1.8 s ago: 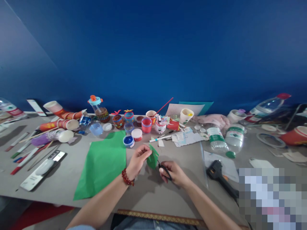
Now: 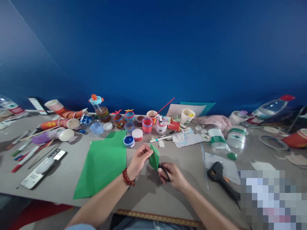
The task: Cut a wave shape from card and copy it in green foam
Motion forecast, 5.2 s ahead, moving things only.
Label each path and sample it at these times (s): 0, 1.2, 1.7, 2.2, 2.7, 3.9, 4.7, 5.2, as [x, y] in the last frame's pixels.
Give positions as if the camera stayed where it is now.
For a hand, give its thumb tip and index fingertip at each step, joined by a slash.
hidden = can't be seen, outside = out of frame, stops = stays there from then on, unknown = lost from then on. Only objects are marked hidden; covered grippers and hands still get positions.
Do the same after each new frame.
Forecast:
black-handled scissors: [162, 169] [172, 155] [181, 153] [174, 155] [163, 165] stops
small green foam piece: [154, 157] [153, 168] [158, 156] [152, 156] [144, 151] [143, 150] [143, 149] [143, 146]
left hand: [153, 151]/[150, 153] [160, 162]/[156, 163] [145, 146]/[156, 151] [157, 157]/[155, 158] [150, 153]/[151, 150] [151, 153]/[152, 151] [150, 152]/[150, 150] [149, 150]/[147, 152]
right hand: [158, 168]/[163, 178] [164, 160]/[165, 158] [171, 154]/[174, 153] [165, 158]/[167, 156] [163, 169]/[164, 174] [162, 169]/[166, 175] stops

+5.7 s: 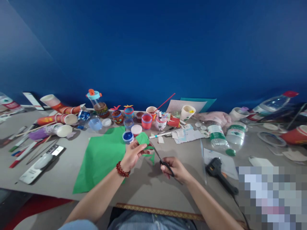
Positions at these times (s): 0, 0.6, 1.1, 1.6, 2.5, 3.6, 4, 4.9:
black-handled scissors: [161, 162] [161, 162] [161, 162] [166, 155] [169, 151] [169, 162] [163, 165] [166, 155]
small green foam piece: [142, 139] [144, 138] [144, 138] [147, 141] [160, 155] [151, 142] [147, 140] [150, 143]
left hand: [147, 145]/[147, 143] [146, 144]/[147, 141] [146, 144]/[147, 141] [150, 147]/[151, 145] [161, 160]/[160, 160] [149, 147]/[151, 144] [146, 145]/[148, 141] [149, 149]/[147, 146]
right hand: [161, 166]/[166, 171] [160, 168]/[167, 171] [159, 167]/[167, 171] [164, 157]/[163, 161] [164, 155]/[166, 159] [170, 169]/[169, 171] [163, 171]/[166, 174] [174, 155]/[172, 155]

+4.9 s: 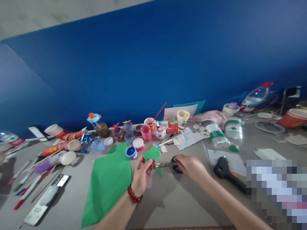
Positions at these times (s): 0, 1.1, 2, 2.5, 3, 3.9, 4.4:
small green foam piece: [153, 154] [158, 163] [156, 163] [156, 169] stops
clear pen with black tip: [167, 141] [168, 141] [177, 170] [177, 181] [176, 165] [175, 167] [174, 167]
left hand: [153, 161]/[150, 158] [161, 168]/[160, 166] [160, 169]/[157, 162] [156, 175]/[154, 161] [157, 175]/[159, 173] stops
right hand: [180, 162]/[177, 163] [175, 136]/[174, 138] [170, 163]/[164, 162] [171, 171]/[163, 168] [167, 169]/[166, 169] [166, 169]/[165, 172] [165, 170]/[165, 172]

